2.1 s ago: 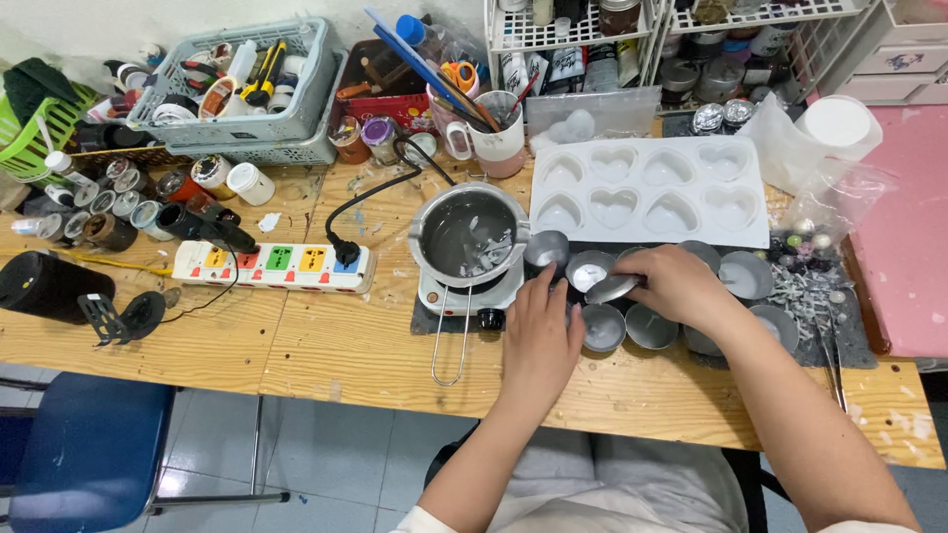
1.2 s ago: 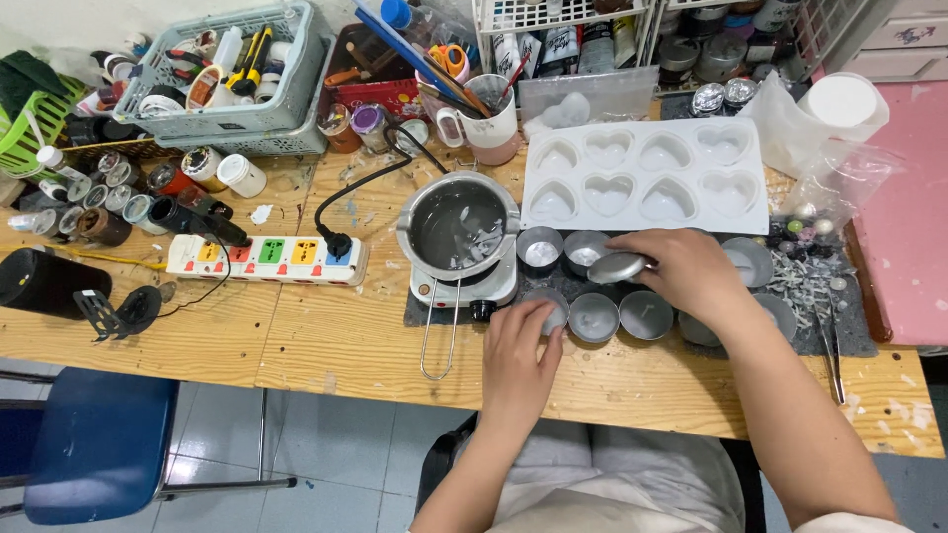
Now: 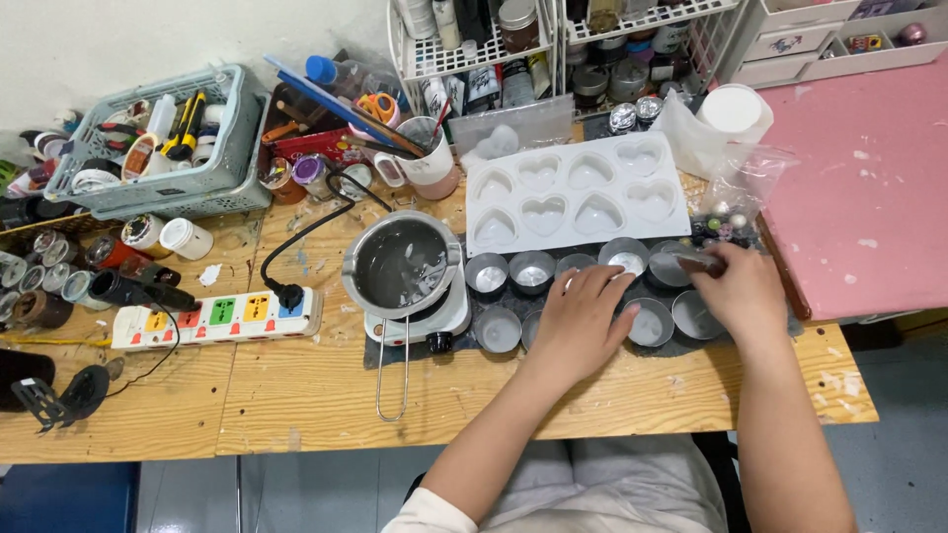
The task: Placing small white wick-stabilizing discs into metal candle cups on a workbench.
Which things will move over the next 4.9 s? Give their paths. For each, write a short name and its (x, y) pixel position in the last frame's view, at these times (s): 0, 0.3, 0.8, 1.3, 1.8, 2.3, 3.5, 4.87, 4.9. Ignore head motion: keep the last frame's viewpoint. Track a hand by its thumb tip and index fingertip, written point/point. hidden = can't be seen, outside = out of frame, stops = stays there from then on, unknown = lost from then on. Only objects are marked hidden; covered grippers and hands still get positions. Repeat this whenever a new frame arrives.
metal spoon: (699, 262) (702, 257) (687, 277) (633, 263) (586, 237) (623, 239) (758, 217) (577, 251) (578, 250)
metal candle cup with wax residue: (671, 265) (671, 265) (654, 267) (595, 245) (577, 243) (598, 241) (715, 215) (573, 248) (573, 248)
left hand: (634, 311)/(628, 276) (619, 291)/(626, 276) (671, 310)/(666, 231) (558, 237)/(578, 198) (551, 237)/(557, 208) (567, 233)/(570, 224) (655, 202)/(682, 203) (534, 219)/(583, 229) (534, 220)/(584, 230)
right hand: (692, 271)/(705, 249) (705, 269)/(714, 253) (687, 278)/(692, 256) (657, 278)/(655, 246) (640, 254)/(629, 234) (633, 253)/(620, 218) (740, 222)/(742, 196) (621, 262)/(620, 254) (623, 263)/(620, 254)

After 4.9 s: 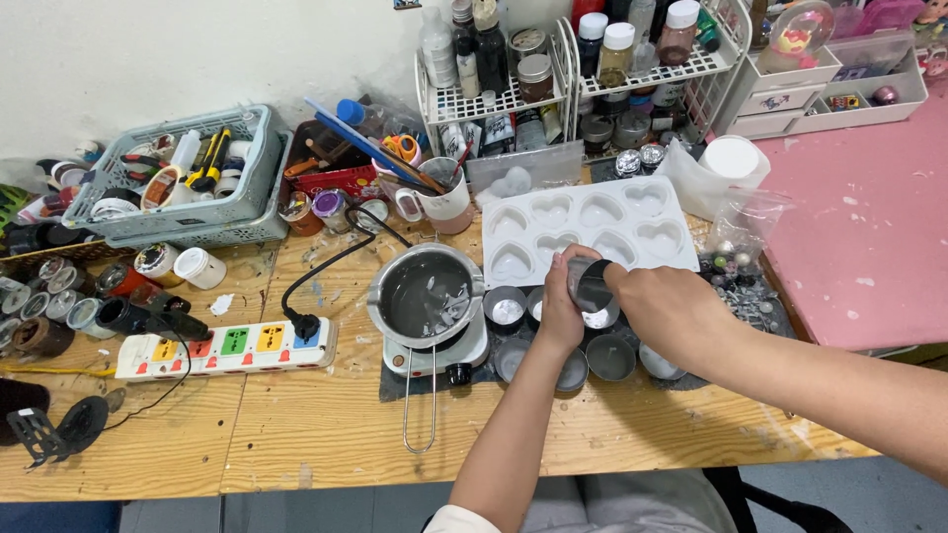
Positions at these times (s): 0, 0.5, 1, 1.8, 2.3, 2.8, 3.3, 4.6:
metal spoon: (594, 283) (593, 288) (598, 288) (603, 294) (593, 299) (580, 275) (449, 262) (612, 284)
metal candle cup with wax residue: (587, 281) (589, 287) (592, 288) (594, 293) (586, 290) (571, 269) hidden (591, 285)
left hand: (552, 254)/(597, 264) (567, 253)/(606, 277) (571, 257)/(606, 280) (575, 259)/(605, 284) (563, 259)/(602, 274) (536, 256)/(572, 253) (553, 260)/(561, 245) (563, 257)/(597, 281)
right hand: (637, 295)/(634, 287) (627, 305)/(621, 297) (621, 310)/(615, 307) (606, 311)/(610, 310) (587, 303)/(606, 335) (581, 283)/(591, 307) (442, 270)/(475, 259) (648, 289)/(634, 267)

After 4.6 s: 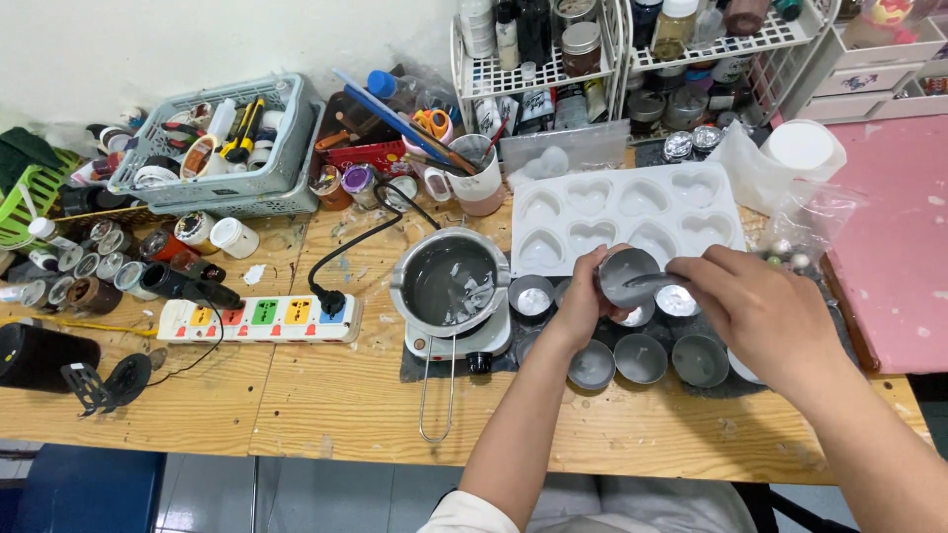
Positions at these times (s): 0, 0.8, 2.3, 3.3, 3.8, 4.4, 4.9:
metal spoon: (652, 280) (621, 282) (639, 288) (476, 247) (531, 227) (618, 260) (620, 280)
metal candle cup with wax residue: (628, 277) (614, 280) (628, 284) (627, 241) (623, 249) (616, 261) (614, 278)
left hand: (600, 246)/(635, 273) (580, 247)/(623, 258) (603, 252)/(638, 267) (593, 244)/(603, 226) (575, 223)/(614, 237) (585, 228)/(625, 249) (591, 242)/(627, 266)
right hand: (692, 288)/(678, 264) (668, 298)/(669, 291) (631, 299)/(651, 309) (470, 261)/(500, 233) (532, 246)/(555, 219) (674, 284)/(656, 262) (664, 292)/(662, 284)

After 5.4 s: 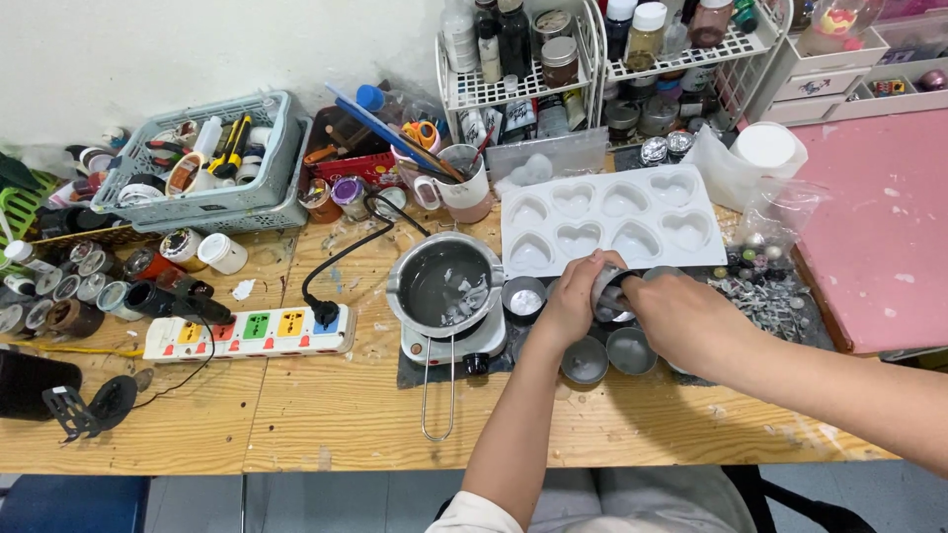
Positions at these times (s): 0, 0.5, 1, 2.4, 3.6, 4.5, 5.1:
metal spoon: (622, 284) (624, 287) (628, 301) (564, 243) (609, 261) (603, 248) (609, 258)
metal candle cup with wax residue: (612, 290) (615, 294) (621, 292) hidden (589, 258) (590, 253) (600, 261)
left hand: (595, 251)/(624, 281) (598, 253)/(624, 277) (602, 259)/(628, 279) (592, 250)/(607, 254) (557, 230)/(597, 240) (558, 232)/(594, 244) (574, 239)/(604, 256)
right hand: (649, 308)/(645, 304) (651, 316)/(642, 307) (622, 306)/(638, 311) (569, 252)/(578, 283) (623, 264)/(634, 256) (623, 259)/(634, 253) (633, 277)/(634, 273)

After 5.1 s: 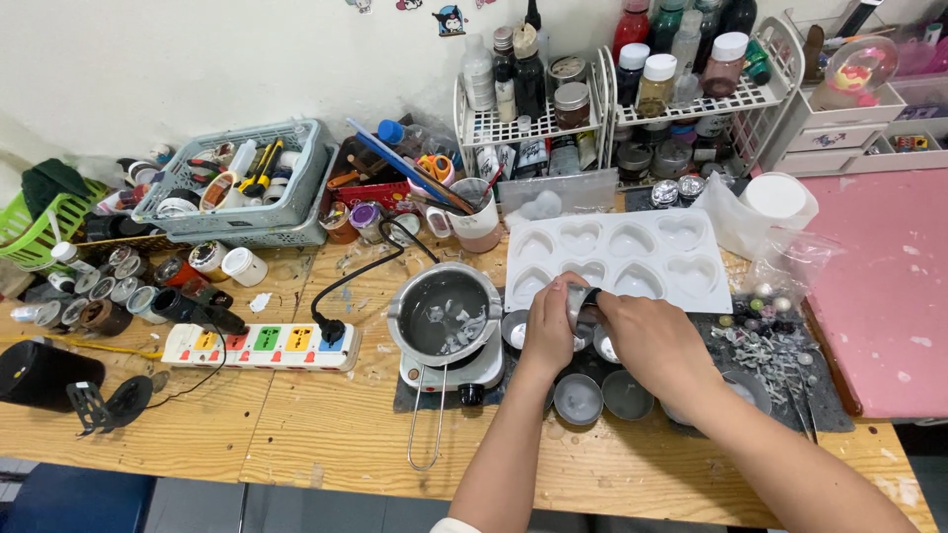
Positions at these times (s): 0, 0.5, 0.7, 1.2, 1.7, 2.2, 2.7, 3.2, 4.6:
metal spoon: (591, 302) (604, 312) (608, 312) (585, 303) (475, 278) (556, 285) (586, 302) (613, 322) (591, 307)
metal candle cup with wax residue: (582, 303) (591, 311) (592, 309) (576, 299) (577, 295) (577, 292) (585, 299) (603, 322) (582, 298)
left hand: (557, 282)/(587, 299) (570, 285)/(595, 294) (572, 285)/(599, 293) (541, 279)/(584, 282) (557, 274)/(567, 259) (540, 271)/(586, 273) (556, 275)/(591, 288) (582, 294)/(614, 312) (547, 278)/(587, 278)
right hand: (612, 322)/(615, 318) (603, 321)/(611, 325) (603, 319)/(611, 330) (587, 307)/(600, 339) (460, 299)/(494, 259) (577, 293)/(587, 274) (629, 318)/(627, 310) (637, 341)/(634, 339) (590, 312)/(603, 344)

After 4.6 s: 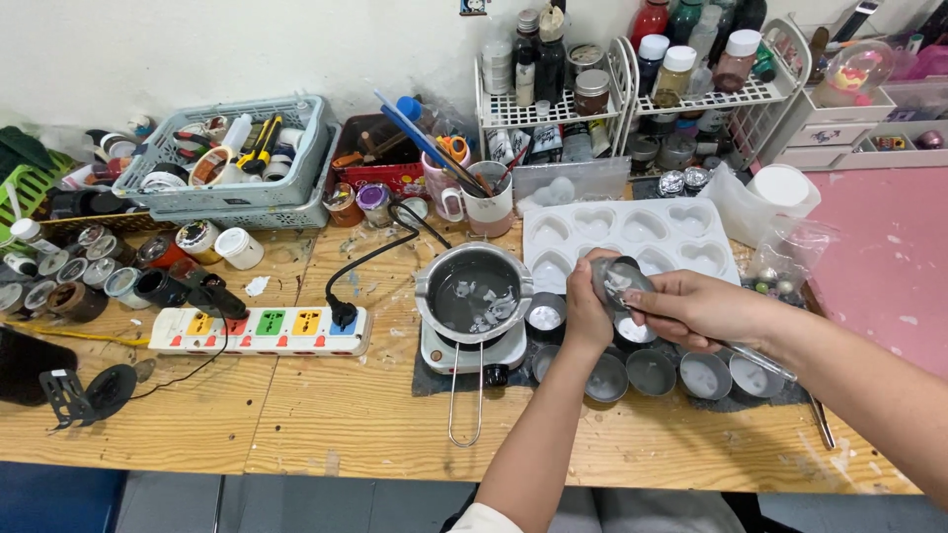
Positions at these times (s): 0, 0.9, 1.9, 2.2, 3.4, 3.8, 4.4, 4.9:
metal spoon: (631, 289) (538, 247) (648, 292) (654, 306) (614, 292) (495, 274) (607, 250) (630, 283)
metal candle cup with wax residue: (613, 281) hidden (638, 298) (644, 307) (595, 272) (620, 262) (607, 278) (630, 288)
left hand: (578, 260)/(618, 262) (591, 248)/(618, 254) (615, 266)/(644, 291) (622, 272)/(654, 296) (563, 274)/(594, 285) (582, 267)/(599, 250) (563, 253)/(616, 259) (603, 257)/(635, 274)
right hand: (631, 293)/(643, 326) (551, 252)/(566, 242) (684, 320)/(682, 315) (654, 322)/(678, 330) (598, 276)/(616, 309) (495, 292)/(531, 266) (625, 267)/(637, 249) (684, 299)/(659, 272)

